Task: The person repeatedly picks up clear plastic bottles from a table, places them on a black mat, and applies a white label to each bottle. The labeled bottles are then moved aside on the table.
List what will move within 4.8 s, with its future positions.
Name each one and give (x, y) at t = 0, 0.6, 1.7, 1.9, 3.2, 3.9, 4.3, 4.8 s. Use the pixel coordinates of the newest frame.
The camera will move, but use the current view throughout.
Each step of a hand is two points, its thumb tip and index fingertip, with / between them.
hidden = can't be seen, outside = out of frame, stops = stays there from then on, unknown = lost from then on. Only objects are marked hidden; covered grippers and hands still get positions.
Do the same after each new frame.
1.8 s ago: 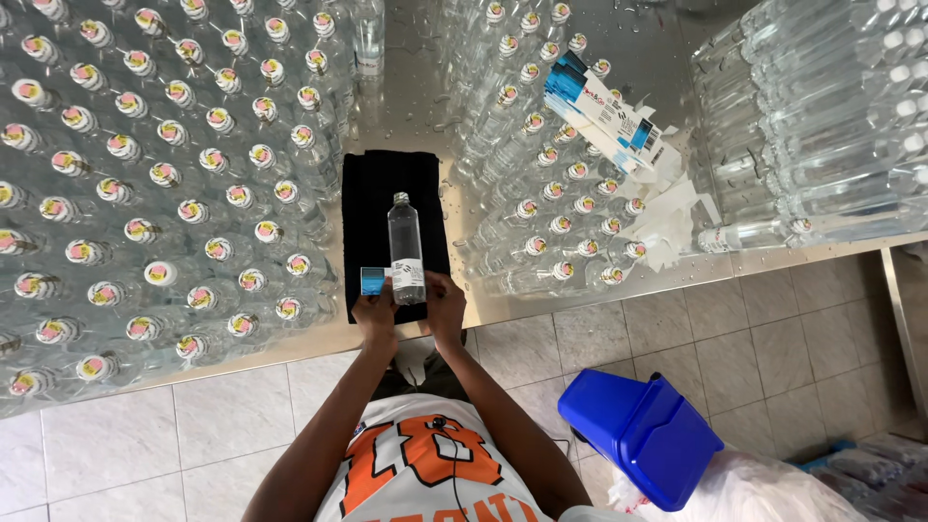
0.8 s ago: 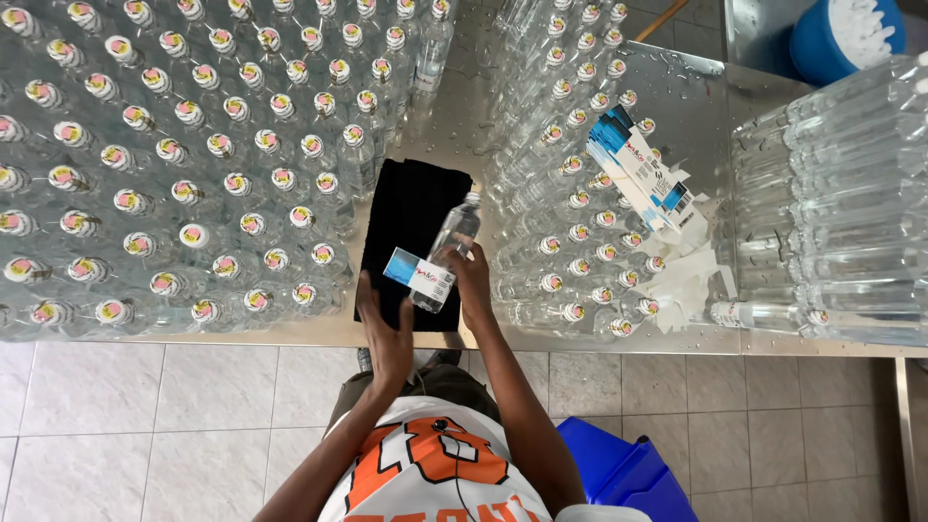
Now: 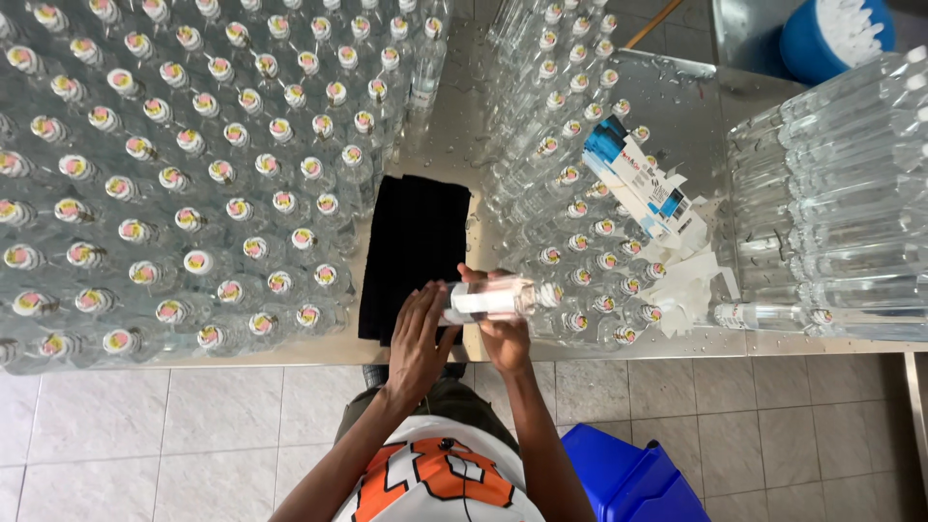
clear plastic bottle: (496, 299) (472, 292) (424, 100) stops
clear plastic bottle: hidden hidden hidden (516, 173) (426, 278) (435, 283) stops
white and blue label: (467, 300) (447, 300) hidden hidden hidden hidden hidden hidden
white and blue label: hidden hidden hidden hidden (645, 175) (499, 297) (472, 319) (461, 325)
left hand: (460, 323)/(443, 287) (453, 321)/(435, 278) (452, 254)/(454, 242) (504, 194)/(511, 141) (437, 259)/(407, 255) (406, 265)/(411, 304) (434, 276)/(437, 269) (444, 322)/(446, 315)
right hand: (484, 329)/(490, 275) (472, 317)/(480, 266) (468, 226)/(477, 201) (614, 230)/(619, 210) (650, 196)/(652, 190) (516, 306)/(518, 288) (488, 327)/(489, 307) (452, 332)/(464, 305)

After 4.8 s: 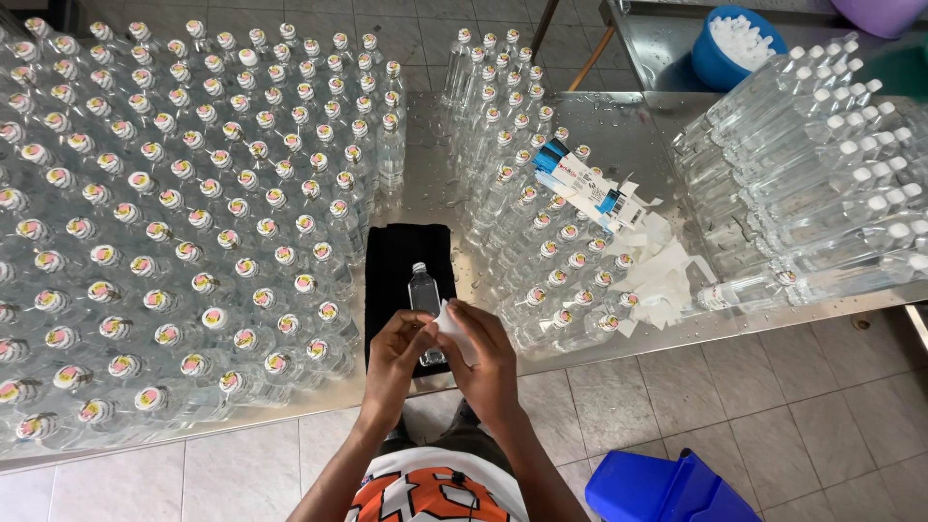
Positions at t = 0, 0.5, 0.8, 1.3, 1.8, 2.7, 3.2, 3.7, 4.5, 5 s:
white and blue label: (451, 328) (463, 354) (471, 330) (466, 346) (521, 325) (656, 324) (764, 395) (732, 333) (483, 272) (414, 325)
white backing paper strip: hidden hidden (453, 327) (451, 390) (482, 352) (636, 298) (683, 218) (653, 236) hidden hidden
left hand: (436, 327)/(437, 323) (441, 336)/(452, 332) (432, 331)/(434, 325) (464, 321)/(450, 289) (461, 314)/(468, 306) (629, 282)/(635, 283) (674, 183)/(675, 182) (651, 255)/(646, 241) (469, 277)/(468, 284) (398, 335)/(400, 335)
right hand: (444, 335)/(449, 307) (457, 335)/(454, 322) (502, 334)/(510, 332) (520, 345)/(518, 322) (558, 329)/(553, 324) (678, 346)/(674, 339) (795, 433)/(791, 425) (768, 356)/(764, 349) (519, 303)/(518, 280) (447, 363)/(439, 346)

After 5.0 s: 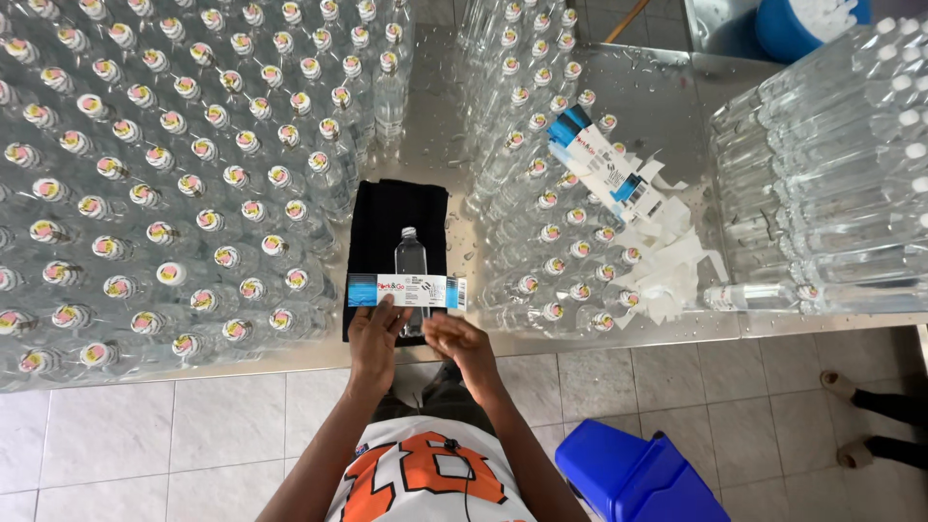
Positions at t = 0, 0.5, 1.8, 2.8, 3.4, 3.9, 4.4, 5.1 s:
clear plastic bottle: (412, 278) (412, 278) (412, 278) (403, 278) (413, 276) (449, 293) (447, 300) (389, 127)
white and blue label: (406, 291) (413, 311) (410, 313) (395, 308) (398, 301) (421, 301) (427, 302) hidden
left hand: (387, 301)/(390, 300) (394, 313)/(391, 317) (392, 312)/(391, 316) (386, 306)/(385, 316) (395, 320)/(350, 291) (428, 319)/(403, 284) (430, 317)/(407, 284) (407, 344)/(399, 317)
right hand: (436, 336)/(430, 317) (441, 315)/(443, 313) (436, 315)/(435, 317) (421, 303)/(423, 291) (413, 280)/(422, 277) (427, 315)/(447, 277) (422, 329)/(439, 279) (374, 141)/(400, 109)

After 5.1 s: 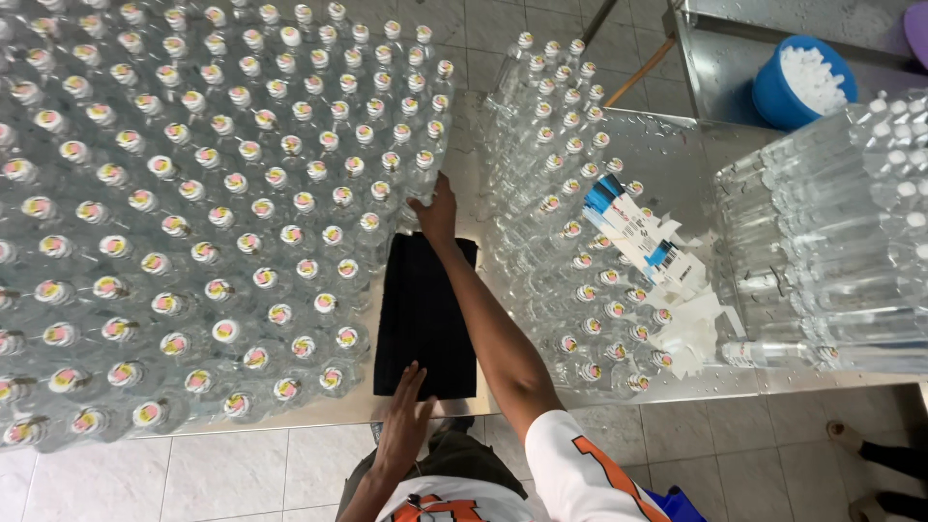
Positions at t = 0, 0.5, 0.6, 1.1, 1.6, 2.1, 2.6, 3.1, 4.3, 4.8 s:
clear plastic bottle: hidden hidden (531, 358) (531, 358) (524, 351) (458, 320) (431, 324) stops
white and blue label: hidden hidden hidden hidden (614, 217) (655, 229) (536, 351) (494, 372) (490, 364) (515, 409)
white backing paper strip: hidden hidden hidden hidden hidden hidden hidden hidden (465, 354) (507, 442)
left hand: (434, 397)/(425, 369) (441, 322)/(456, 298) (487, 352)/(489, 330) (490, 308)/(478, 274) (523, 365)/(512, 328) (471, 325)/(436, 317) (453, 332)/(402, 315) (457, 335)/(463, 321) (436, 354)/(437, 342) (521, 386)/(518, 351)
right hand: (405, 196)/(431, 167) (463, 351)/(474, 295) (539, 320)/(535, 266) (594, 290)/(597, 272) (610, 237)/(610, 226) (656, 263)/(651, 251) (555, 361)/(555, 342) (512, 377)/(512, 355) (530, 385)/(533, 382) (534, 399)/(531, 399)

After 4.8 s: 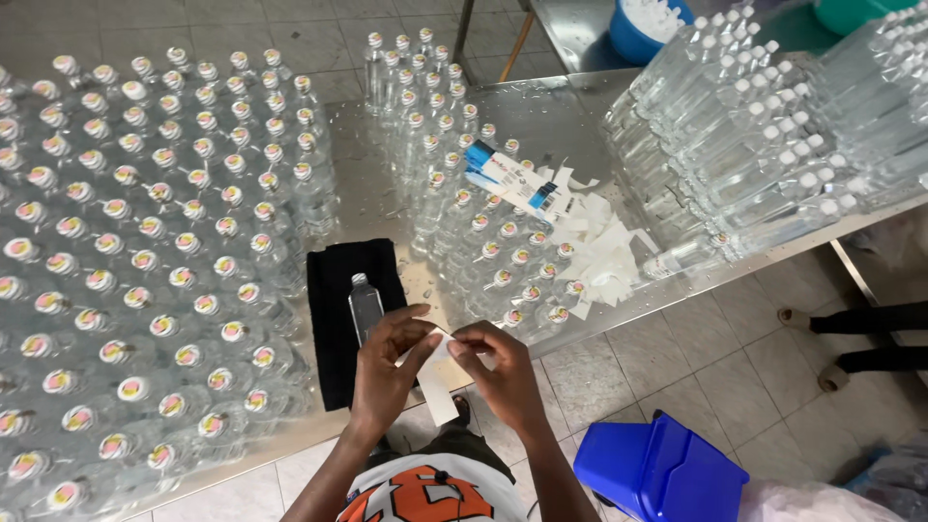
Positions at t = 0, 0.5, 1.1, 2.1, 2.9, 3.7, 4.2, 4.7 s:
white and blue label: (438, 362) (504, 318) (598, 304) (670, 301) (412, 327) (394, 354) (381, 352) (373, 353)
white backing paper strip: (438, 394) (495, 327) (590, 296) (591, 228) hidden hidden hidden hidden
left hand: (437, 340)/(428, 310) (499, 347)/(492, 308) (591, 280)/(591, 280) (593, 233)/(589, 235) (395, 331)/(399, 330) (374, 393)/(370, 391) (360, 358)/(361, 368) (352, 361)/(352, 364)
right hand: (451, 347)/(451, 349) (521, 318)/(519, 315) (614, 309)/(611, 307) (701, 313)/(697, 310) (482, 353)/(465, 343) (413, 351)/(417, 353) (403, 342)/(404, 350) (391, 340)/(398, 348)

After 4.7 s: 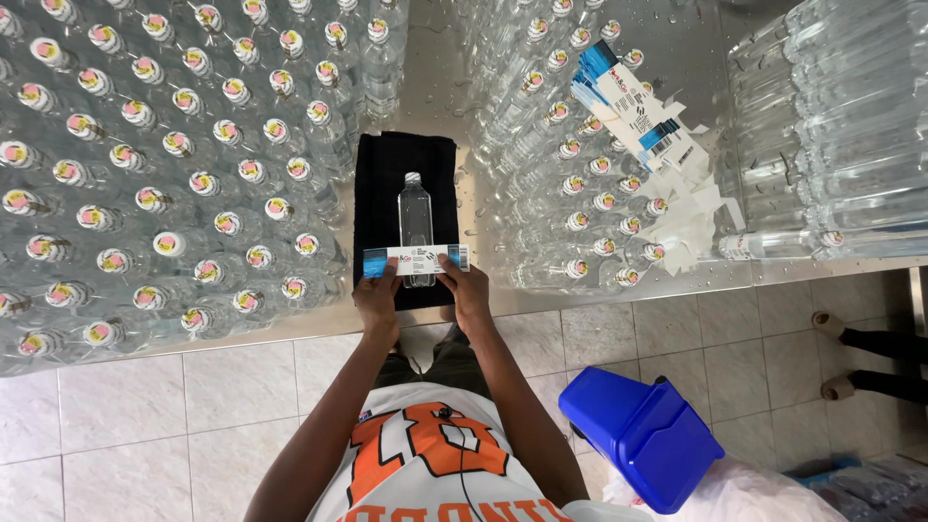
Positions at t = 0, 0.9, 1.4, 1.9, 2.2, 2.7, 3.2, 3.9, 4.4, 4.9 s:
clear plastic bottle: (416, 229) (416, 229) (417, 231) (412, 228) (415, 226) (446, 212) (465, 244) (395, 116) (379, 112) (379, 112)
white and blue label: (416, 260) (415, 262) (410, 263) (402, 253) (402, 253) (415, 244) (452, 259) hidden hidden hidden
black cloth mat: (406, 219) (406, 219) (406, 219) (406, 219) (406, 219) (406, 219) (406, 219) (437, 246) stops
left hand: (393, 261)/(392, 264) (392, 264)/(393, 266) (398, 263)/(398, 269) (392, 257)/(392, 266) (402, 254)/(394, 256) (450, 284)/(419, 249) (452, 274)/(441, 238) (473, 244)/(457, 208) (470, 246)/(454, 215) (508, 131)/(509, 74)
right hand: (438, 252)/(442, 261) (437, 256)/(441, 262) (441, 264)/(446, 254) (435, 253)/(432, 237) (402, 231)/(428, 226) (424, 232)/(463, 213) (443, 267)/(466, 245) (380, 132)/(410, 103) (418, 166)/(436, 132) (618, 136)/(626, 119)

